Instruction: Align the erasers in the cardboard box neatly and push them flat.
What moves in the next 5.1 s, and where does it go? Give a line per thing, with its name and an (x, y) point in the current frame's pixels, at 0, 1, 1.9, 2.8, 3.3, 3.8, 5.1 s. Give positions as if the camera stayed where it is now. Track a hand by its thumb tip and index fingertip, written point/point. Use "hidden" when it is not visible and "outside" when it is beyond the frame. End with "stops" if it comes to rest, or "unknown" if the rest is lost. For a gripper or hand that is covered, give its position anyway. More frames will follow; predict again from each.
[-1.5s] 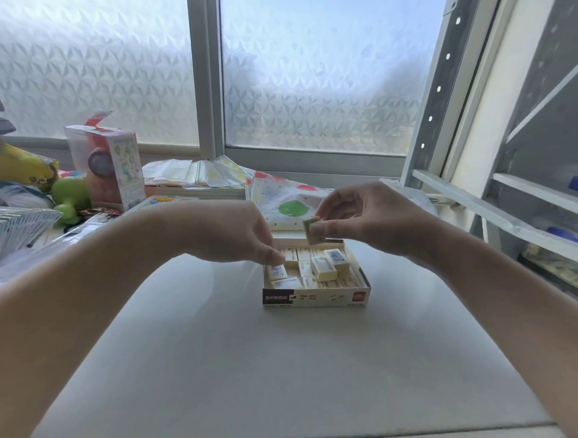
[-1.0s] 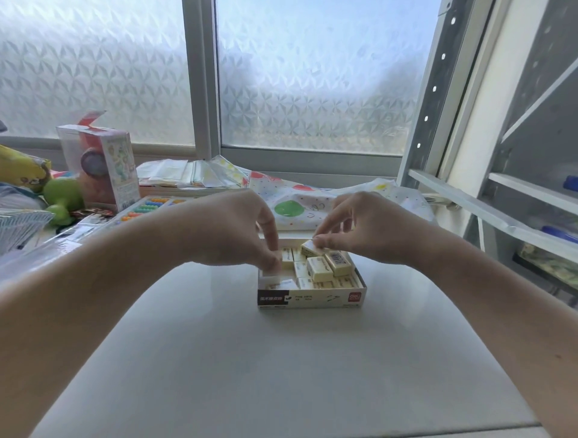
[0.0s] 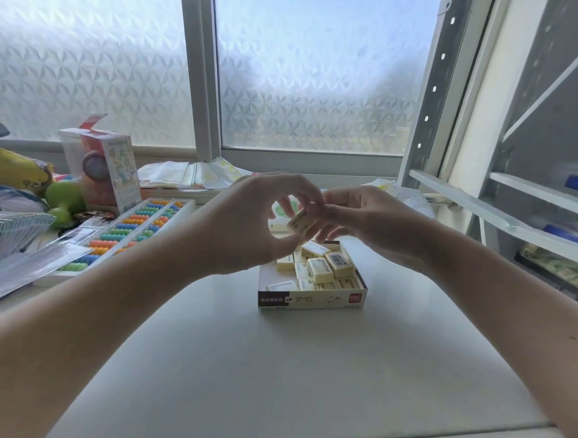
shallow cardboard eraser box: (311, 280) (311, 280) (311, 280) (322, 285) (321, 284) (328, 291) (330, 291)
cream wrapped eraser: (303, 222) (284, 272) (287, 273) (299, 278) (297, 283) stops
cream wrapped eraser: (282, 286) (282, 286) (282, 286) (301, 294) (302, 293) (314, 297) (322, 297)
left hand: (308, 236)/(326, 203) (295, 279)/(291, 262) (294, 270)/(275, 277) (307, 298)/(303, 293) (306, 290)/(279, 292) (313, 301)/(306, 294) (340, 296)/(333, 292)
right hand: (308, 210)/(300, 223) (308, 233)/(307, 237) (314, 254)/(308, 246) (315, 233)/(312, 237) stops

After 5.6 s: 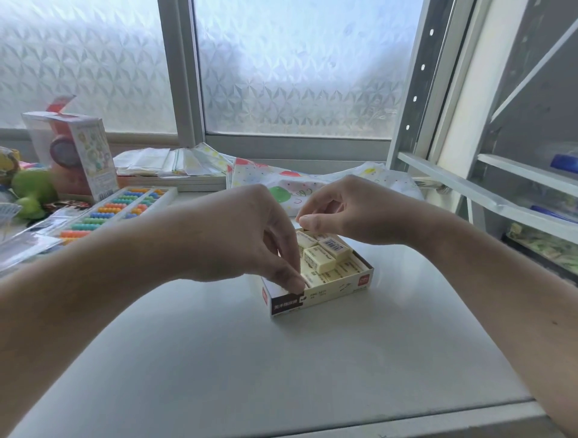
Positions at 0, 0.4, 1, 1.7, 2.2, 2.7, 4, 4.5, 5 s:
cream wrapped eraser: (305, 240) (305, 240) (305, 240) (305, 240) (293, 249) (263, 256) (256, 259) stops
cream wrapped eraser: (320, 258) (320, 258) (320, 258) (320, 258) (320, 258) (320, 258) (320, 258) (314, 266) (297, 248)
cream wrapped eraser: (299, 284) (294, 284) (285, 288) stops
left hand: (316, 289)/(310, 275) (307, 293)/(307, 279) (275, 271)/(270, 274) (274, 223)/(281, 226) (313, 264)/(303, 246) (273, 259)/(285, 256) (277, 267)/(255, 258) (271, 268)/(270, 233) (277, 235)/(275, 224)
right hand: (300, 220)/(298, 225) (300, 221)/(299, 226) (308, 233)/(308, 238) (288, 216)/(285, 218) (303, 210)/(287, 210) (300, 211)/(291, 214) (299, 217)/(290, 223) (305, 262)/(299, 253) (303, 268)/(286, 237)

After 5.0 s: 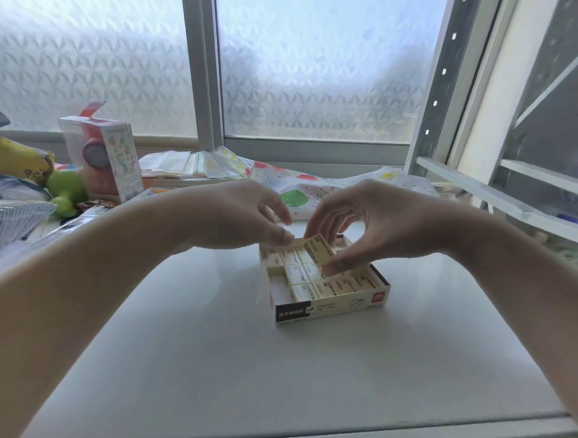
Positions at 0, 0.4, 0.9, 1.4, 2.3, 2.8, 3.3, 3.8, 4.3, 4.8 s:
cream wrapped eraser: (320, 252) (292, 267) (278, 279) stops
cream eraser with barcode: hidden hidden hidden hidden (307, 258) (304, 267) (285, 292) (285, 292) (285, 294) (282, 295)
left hand: (297, 238)/(294, 227) (275, 218)/(284, 217) (272, 234)/(280, 243) (273, 239)/(278, 248) (272, 232)/(284, 246) (272, 229)/(286, 241) (273, 232)/(284, 246) (275, 231)/(287, 246) (275, 234)/(285, 249) (308, 229)/(301, 229)
right hand: (322, 272)/(306, 240) (293, 274)/(280, 253) (275, 296)/(279, 283) (275, 290)/(274, 258) (314, 271)/(304, 245) (299, 277)/(292, 259) (282, 294)/(281, 284) (273, 290)/(299, 295) (274, 303)/(294, 292) unknown

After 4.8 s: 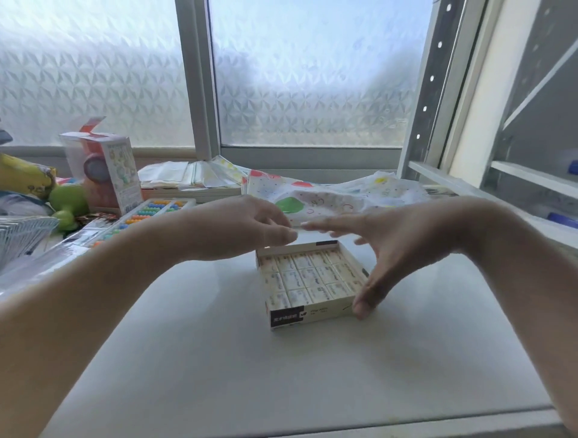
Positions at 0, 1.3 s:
left hand: (302, 236)/(296, 236) (239, 318)/(244, 225)

